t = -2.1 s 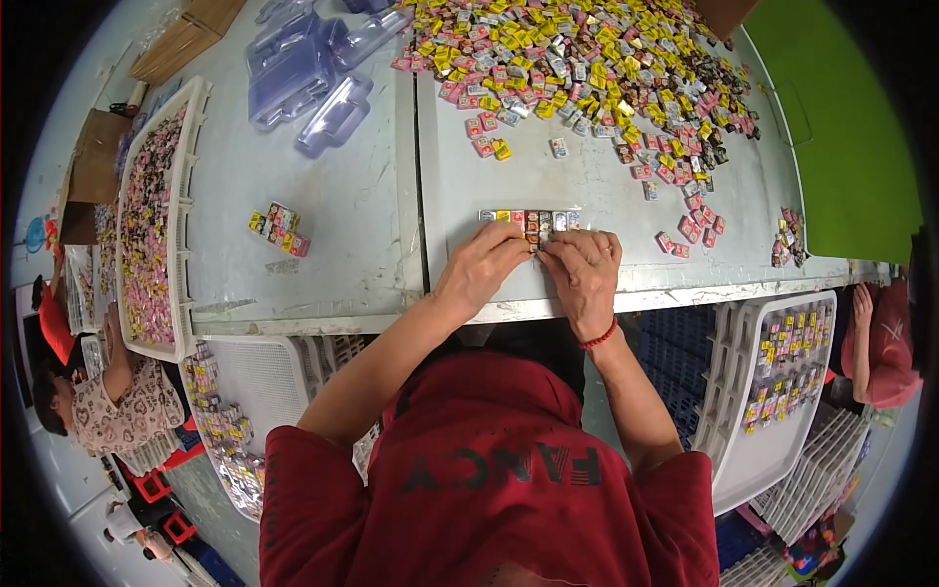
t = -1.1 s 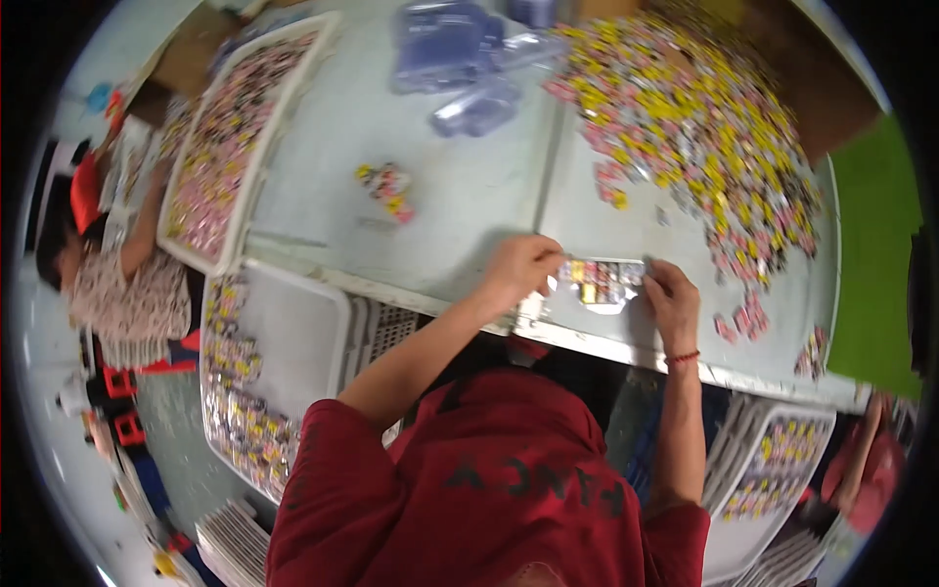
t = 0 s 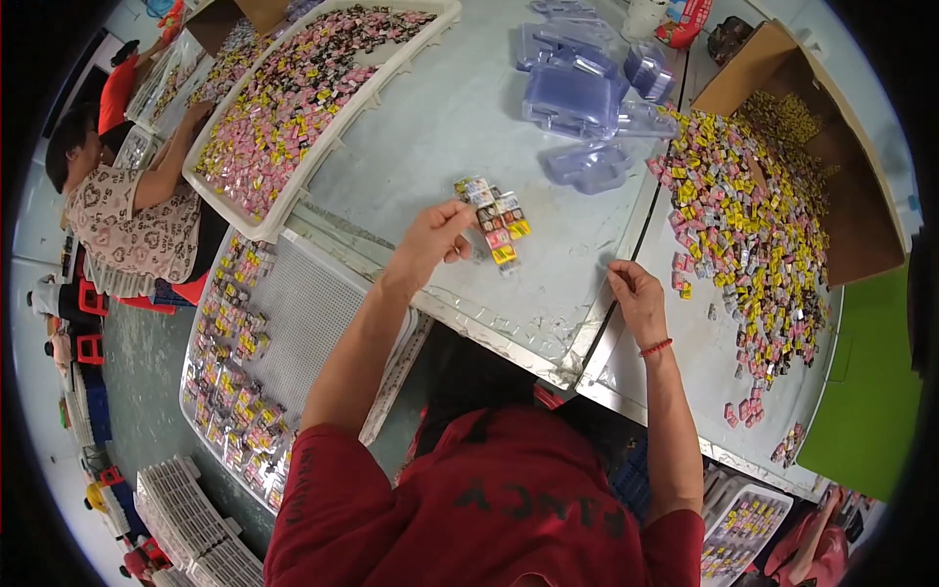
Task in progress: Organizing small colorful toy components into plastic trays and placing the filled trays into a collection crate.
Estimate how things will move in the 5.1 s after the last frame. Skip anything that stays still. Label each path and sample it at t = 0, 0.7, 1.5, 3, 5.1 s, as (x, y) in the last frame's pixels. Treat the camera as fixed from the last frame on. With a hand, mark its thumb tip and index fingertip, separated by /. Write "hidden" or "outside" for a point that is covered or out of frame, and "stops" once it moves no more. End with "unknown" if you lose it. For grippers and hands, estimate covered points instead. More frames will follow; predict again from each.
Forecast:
clear plastic blister tray: hidden hidden hidden (591, 168) (651, 352)
left hand: (473, 215)/(478, 228) (460, 204)/(457, 219) (510, 199)/(508, 174) (566, 190)/(560, 169) (649, 281)/(663, 265)
right hand: (611, 275)/(609, 269) (614, 278)/(615, 271) (504, 288)/(501, 250) (555, 316)/(559, 301) (673, 305)/(680, 288)

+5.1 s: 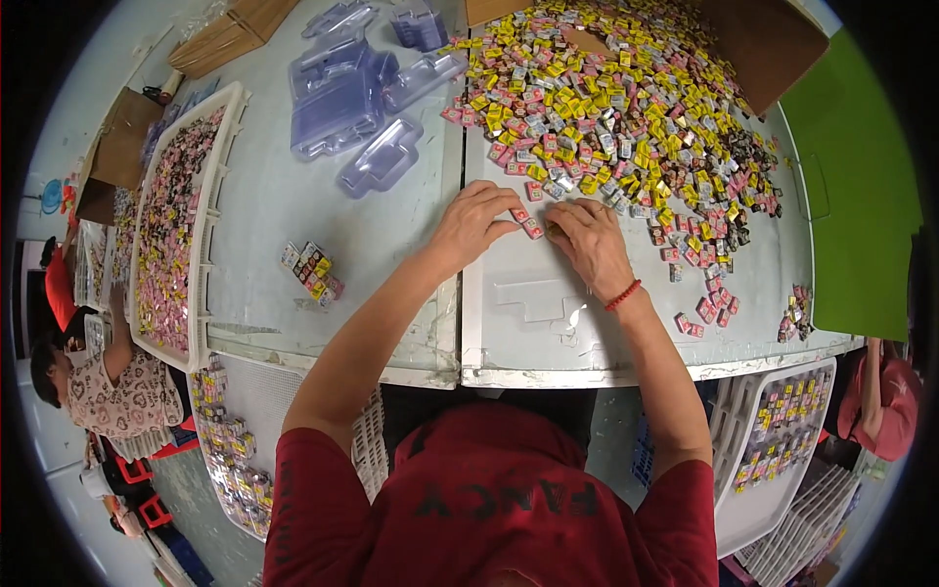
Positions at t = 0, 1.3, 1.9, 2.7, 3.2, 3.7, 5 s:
yellow toy piece: hidden (569, 223) (578, 226) (569, 274) (529, 287) hidden hidden
pink toy piece: (519, 214) (543, 229) (564, 226) hidden hidden hidden hidden
left hand: (511, 229)/(516, 204) (545, 242)/(546, 218) (561, 244)/(572, 210) (558, 281)/(565, 261) (524, 296)/(530, 269) (523, 334)/(530, 269) (664, 234)/(673, 227)
right hand: (553, 238)/(548, 217) (599, 228)/(607, 221) (607, 246)/(618, 217) (584, 281)/(581, 256) (551, 293)/(545, 271) (510, 336)/(534, 285) (718, 279)/(726, 266)

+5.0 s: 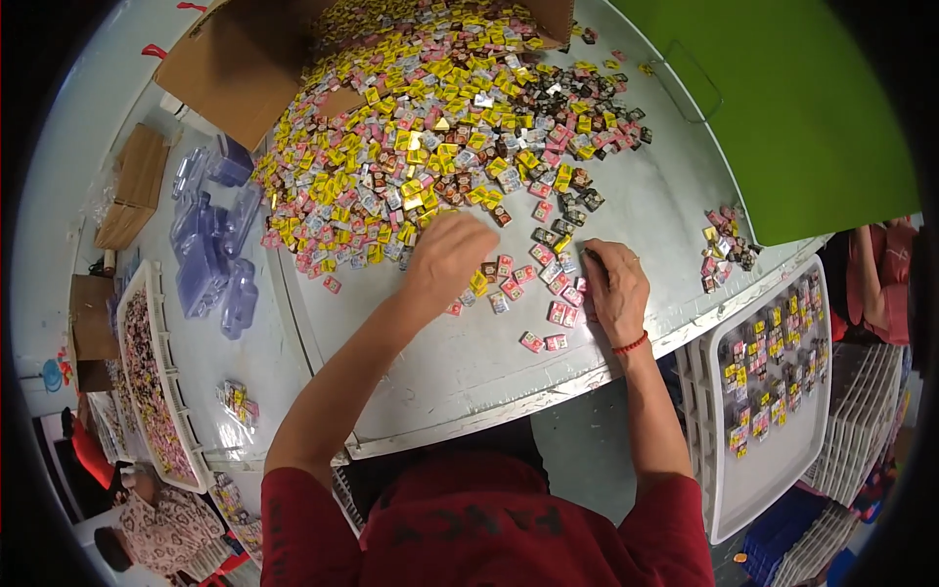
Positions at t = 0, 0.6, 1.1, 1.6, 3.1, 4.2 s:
brown toy piece: hidden hidden (343, 383) (361, 373) hidden (341, 390)
left hand: (487, 252)/(493, 240) (512, 231)/(508, 219) (384, 359)/(374, 351) (402, 357)/(396, 346) (398, 363)/(389, 342) (388, 390)/(358, 346)
right hand: (590, 260)/(593, 243) (595, 264)/(597, 244) (564, 265)/(567, 248) (410, 350)/(404, 337) (405, 359)/(394, 340) (408, 378)/(408, 335)

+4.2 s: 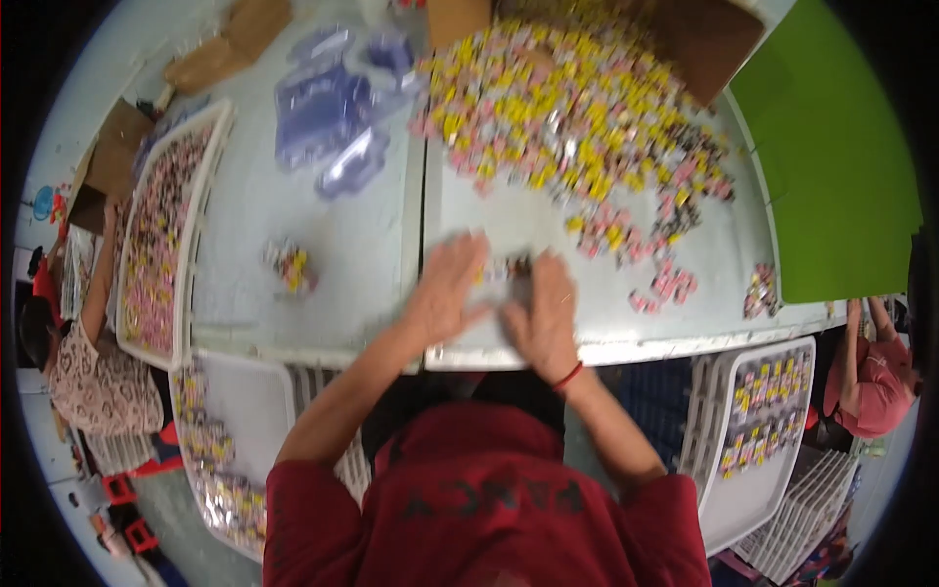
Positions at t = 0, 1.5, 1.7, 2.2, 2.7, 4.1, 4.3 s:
left hand: (491, 306)/(485, 252) (559, 253)/(563, 239) (578, 268)/(586, 250) (587, 280)/(596, 260) (605, 294)/(612, 281) (470, 309)/(463, 296) (465, 312)/(462, 298)
right hand: (515, 302)/(538, 259) (612, 264)/(614, 247) (604, 278)/(605, 259) (631, 256)/(634, 244) (629, 244)/(629, 228) (490, 305)/(487, 296) (492, 305)/(489, 297)

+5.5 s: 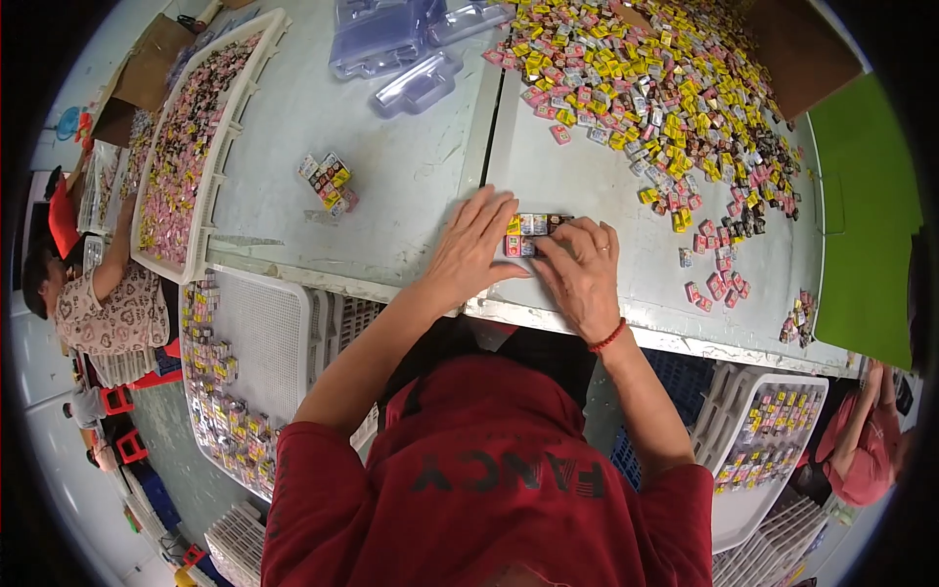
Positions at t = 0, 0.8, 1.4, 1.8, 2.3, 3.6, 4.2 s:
silver-gray toy piece: hidden (531, 247) (543, 251) (560, 247) (592, 258) (572, 274) hidden
left hand: (520, 267)/(513, 207) (523, 270)/(520, 215) (533, 279)/(528, 226) (543, 265)/(558, 241) (578, 263)/(596, 253) (556, 269)/(573, 263) (568, 268)/(579, 262)
right hand: (543, 264)/(544, 239) (532, 260)/(538, 246) (549, 252)/(549, 241) (583, 253)/(571, 239) (608, 265)/(595, 251) (581, 290)/(600, 267) (786, 288)/(795, 283)

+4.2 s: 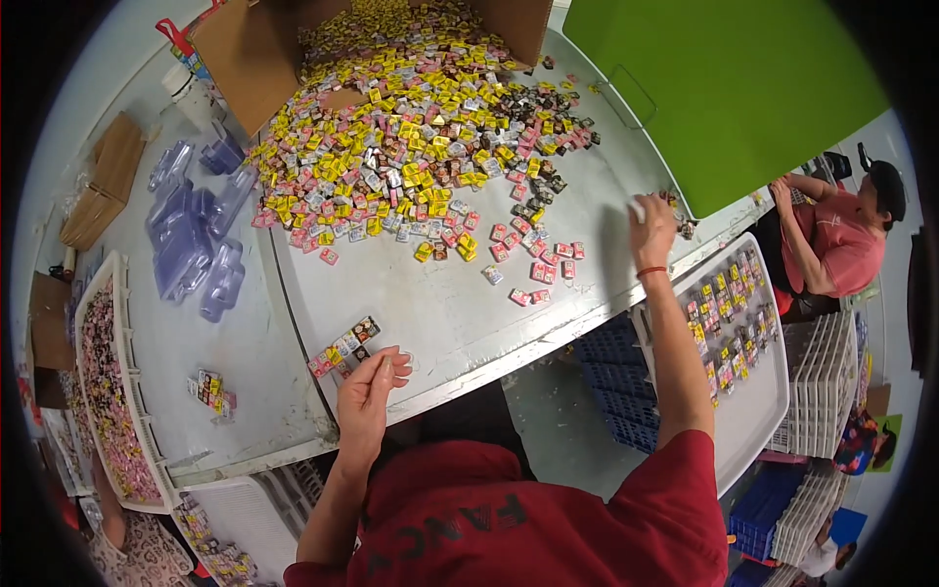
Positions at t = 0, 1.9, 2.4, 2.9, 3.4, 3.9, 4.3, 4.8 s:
clear plastic blister tray: (346, 348) (346, 348) (346, 348) (352, 352) (323, 365) (208, 394) stops
left hand: (386, 362)/(399, 349) (384, 377)/(346, 323) (384, 378)/(353, 327) (354, 333)/(344, 317) (321, 348)/(329, 351) (204, 395)/(214, 391) (205, 400)/(209, 401) (252, 281)/(246, 280)
right hand: (632, 208)/(637, 196) (385, 372)/(372, 362) (397, 362)/(375, 334) (408, 362)/(407, 329) (370, 347)/(365, 328) (223, 358)/(224, 353) (236, 358)/(239, 350) (333, 394)/(325, 386)

